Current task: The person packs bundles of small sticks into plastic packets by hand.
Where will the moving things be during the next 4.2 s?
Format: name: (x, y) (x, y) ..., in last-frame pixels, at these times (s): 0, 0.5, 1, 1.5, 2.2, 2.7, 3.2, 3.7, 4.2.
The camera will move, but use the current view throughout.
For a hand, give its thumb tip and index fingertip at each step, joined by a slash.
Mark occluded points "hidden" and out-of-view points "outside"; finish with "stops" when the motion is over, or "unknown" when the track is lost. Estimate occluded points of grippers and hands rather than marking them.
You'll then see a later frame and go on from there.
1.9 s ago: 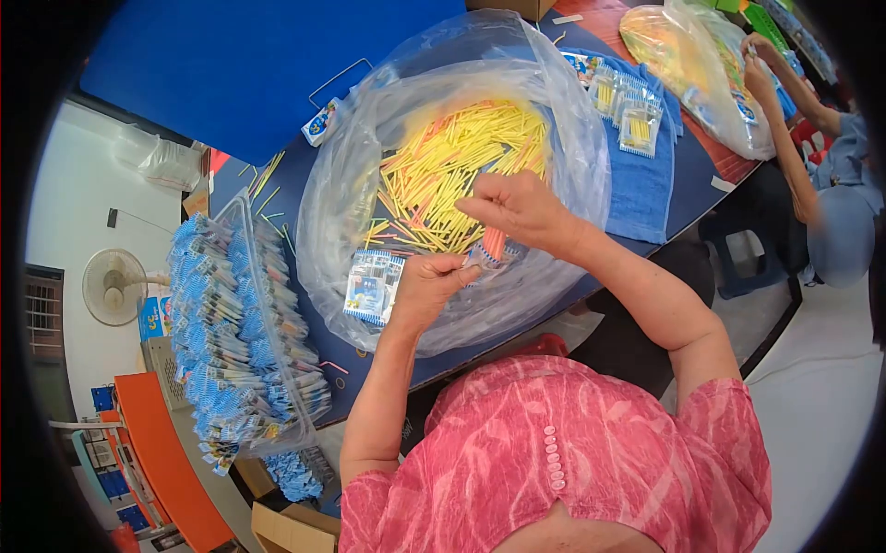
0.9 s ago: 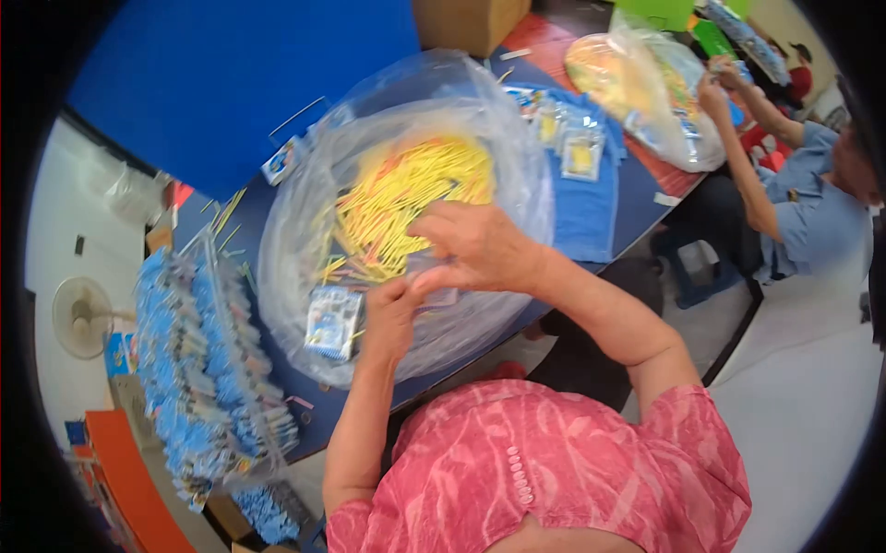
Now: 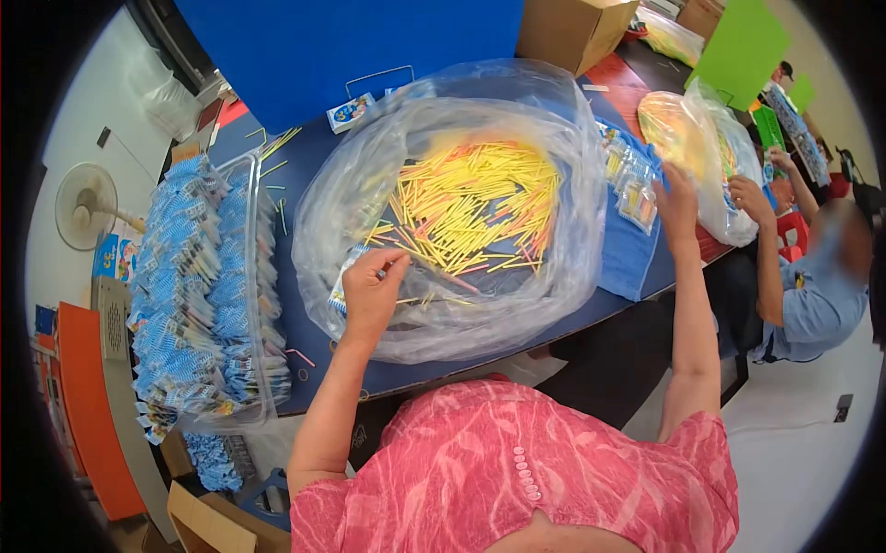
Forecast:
bundle of yellow sticks: hidden hidden (458, 176) (486, 197) (468, 221) (471, 219) (461, 221) (501, 251) (495, 241)
left hand: (408, 260)/(407, 253) (392, 270)/(392, 263) (427, 238)/(423, 229) (500, 184)/(507, 188) (452, 188)/(471, 190) (456, 191)/(482, 194) (447, 188)/(466, 187) (508, 230)/(517, 228) (516, 245)/(521, 248)
right hand: (659, 183)/(660, 170) (457, 223)/(450, 216) (473, 191)/(478, 188) (492, 220)/(488, 210) (489, 208)/(480, 162) (484, 239)/(481, 187) (508, 224)/(507, 182) (510, 287)/(484, 214) (514, 245)/(511, 228)

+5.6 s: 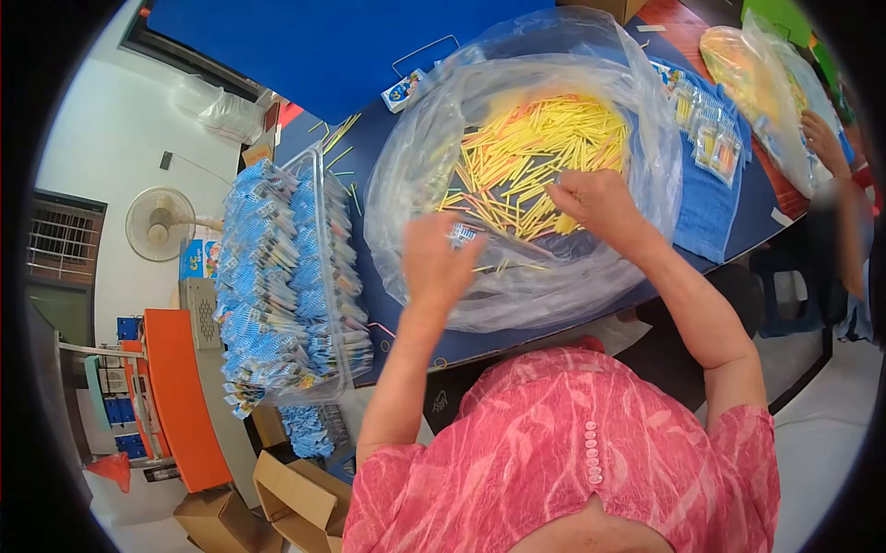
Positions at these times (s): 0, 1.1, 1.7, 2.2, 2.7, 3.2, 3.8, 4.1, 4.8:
bundle of yellow sticks: (566, 221) (563, 256) (580, 227) (573, 225) (639, 201) (686, 178) (719, 162) stops
clear packet with blue striped edges: (458, 241) (512, 238) (524, 219) (559, 237) (636, 194) (684, 174) (719, 159) stops
left hand: (481, 238)/(458, 215) (509, 224)/(513, 226) (508, 222)/(507, 220) (544, 235)/(547, 231) (565, 215)/(569, 208) (534, 217)/(534, 209) (527, 204)/(529, 198) (526, 193)/(526, 184) (539, 167)/(542, 174)
right hand: (549, 193)/(568, 199) (536, 234)/(566, 238) (552, 196)/(580, 212) (553, 194)/(577, 195) (652, 184)/(655, 171) (655, 125)/(656, 116) (563, 119)/(561, 119) (562, 111)/(560, 109) (539, 146)/(537, 139)

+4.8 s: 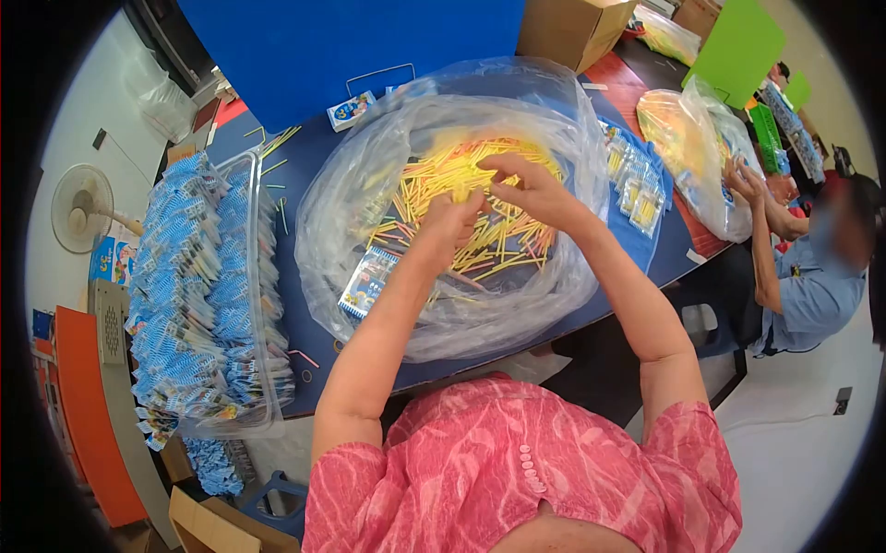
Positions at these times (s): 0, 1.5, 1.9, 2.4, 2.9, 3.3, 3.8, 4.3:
bundle of yellow sticks: (462, 192) (457, 224) (491, 244) (504, 238) (495, 262) (497, 260) (513, 260) (510, 277)
clear packet with blue striped edges: (368, 283) (368, 283) (368, 283) (368, 283) (378, 282) (370, 281) (448, 256) (467, 252)
left hand: (485, 202)/(486, 209) (466, 199)/(482, 206) (504, 220)/(516, 220) (531, 269)/(519, 251) (373, 282)/(353, 268) (356, 267)/(342, 261) (433, 243)/(439, 246) (465, 246)/(472, 247)
right hand: (492, 182)/(489, 175) (479, 230)/(480, 216) (498, 271)/(480, 201) (488, 243)/(502, 233) (489, 246)/(500, 247) (494, 244)/(507, 246) (498, 240)/(513, 245) (496, 256)/(511, 255)

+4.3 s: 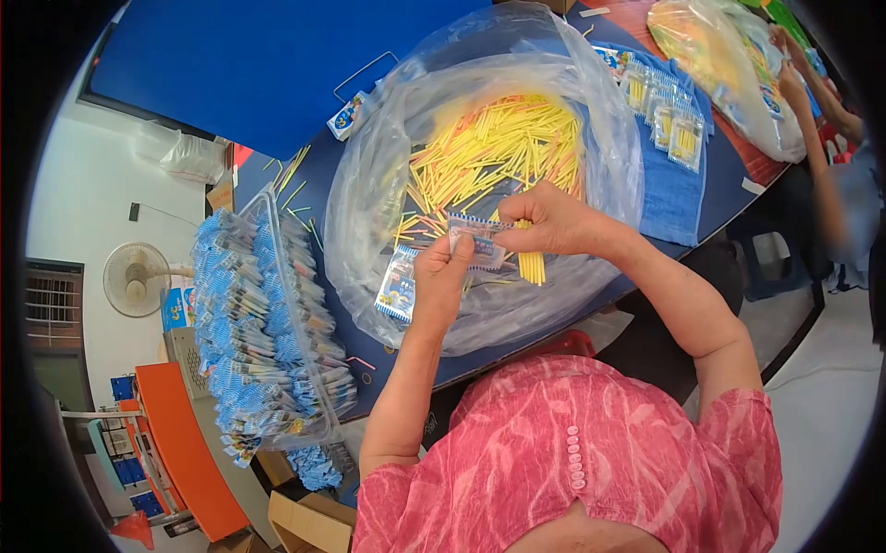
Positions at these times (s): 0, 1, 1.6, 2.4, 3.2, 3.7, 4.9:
bundle of yellow sticks: (530, 257) (527, 228) (605, 146) (671, 144) stops
clear packet with blue striped edges: (476, 242) (521, 249) (605, 138) (671, 140) stops
bundle of yellow sticks: hidden hidden hidden hidden (495, 191) (503, 227) (510, 246)
left hand: (472, 236)/(483, 233) (511, 259)/(516, 253) (501, 217)/(515, 212) (467, 227)/(477, 221) (522, 199)/(525, 195) (511, 187)/(522, 197) (403, 276)/(379, 269)
right hand: (504, 242)/(524, 235) (500, 218)/(521, 208) (616, 118)/(613, 105) (522, 157)/(521, 156) (507, 196)/(501, 174) (511, 263)/(474, 179) (494, 237)/(516, 237)

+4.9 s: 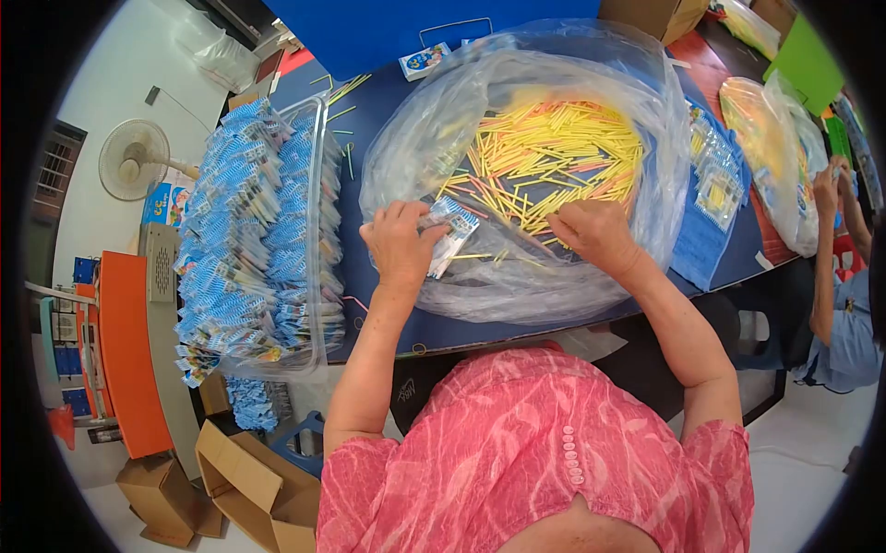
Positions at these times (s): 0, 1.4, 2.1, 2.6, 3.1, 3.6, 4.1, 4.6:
bundle of yellow sticks: (562, 232) (590, 219) (720, 202) stops
clear packet with blue striped edges: (448, 232) (569, 233) (719, 198) stops
bundle of yellow sticks: hidden hidden hidden hidden (597, 161) (572, 183) (556, 191) (566, 210)
left hand: (443, 227)/(422, 212) (570, 237)/(571, 236) (565, 221)/(566, 213) (561, 218)/(563, 211) (585, 184)/(582, 159) (586, 200)/(585, 193) (564, 164)/(577, 178) (584, 185)/(594, 181)
right hand: (555, 218)/(574, 225) (587, 186)/(597, 194) (735, 190)/(739, 180) (617, 179)/(617, 178) (599, 164)/(607, 166) (571, 181)/(578, 185) (568, 207)/(579, 196) (573, 242)/(557, 162)

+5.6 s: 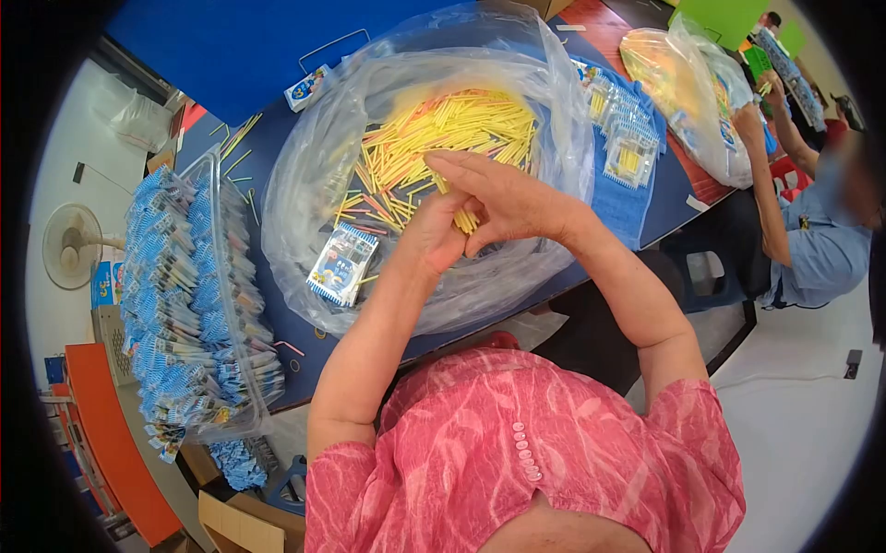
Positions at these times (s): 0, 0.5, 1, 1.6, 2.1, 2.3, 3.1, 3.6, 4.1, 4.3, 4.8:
bundle of yellow sticks: (461, 213) (473, 197) (464, 220) (465, 221) (491, 217) (487, 217) (634, 150) (626, 163) stops
clear packet with blue striped edges: (342, 263) (342, 263) (349, 258) (336, 254) (445, 227) (465, 240) (633, 147) (626, 160) stops
bundle of yellow sticks: hidden hidden hidden hidden hidden hidden hidden hidden hidden (421, 112) (424, 154)
left hand: (479, 180)/(489, 171) (504, 218)/(493, 206) (339, 263)/(317, 249) (315, 246)/(309, 239) (426, 233)/(427, 226) (448, 239)/(450, 231) (467, 204)/(468, 198) (455, 217)/(453, 210) (412, 208)/(411, 207) (417, 179)/(418, 182) (418, 139)/(444, 149)
right hand: (464, 237)/(436, 169) (445, 214)/(454, 197) (450, 204)/(467, 205) (453, 205)/(471, 206) (467, 176)/(486, 193) (468, 177)/(486, 194) (649, 128)/(650, 115) (469, 143)/(466, 140) (424, 134)/(424, 134) (435, 119)/(439, 116) (428, 181)/(429, 182)

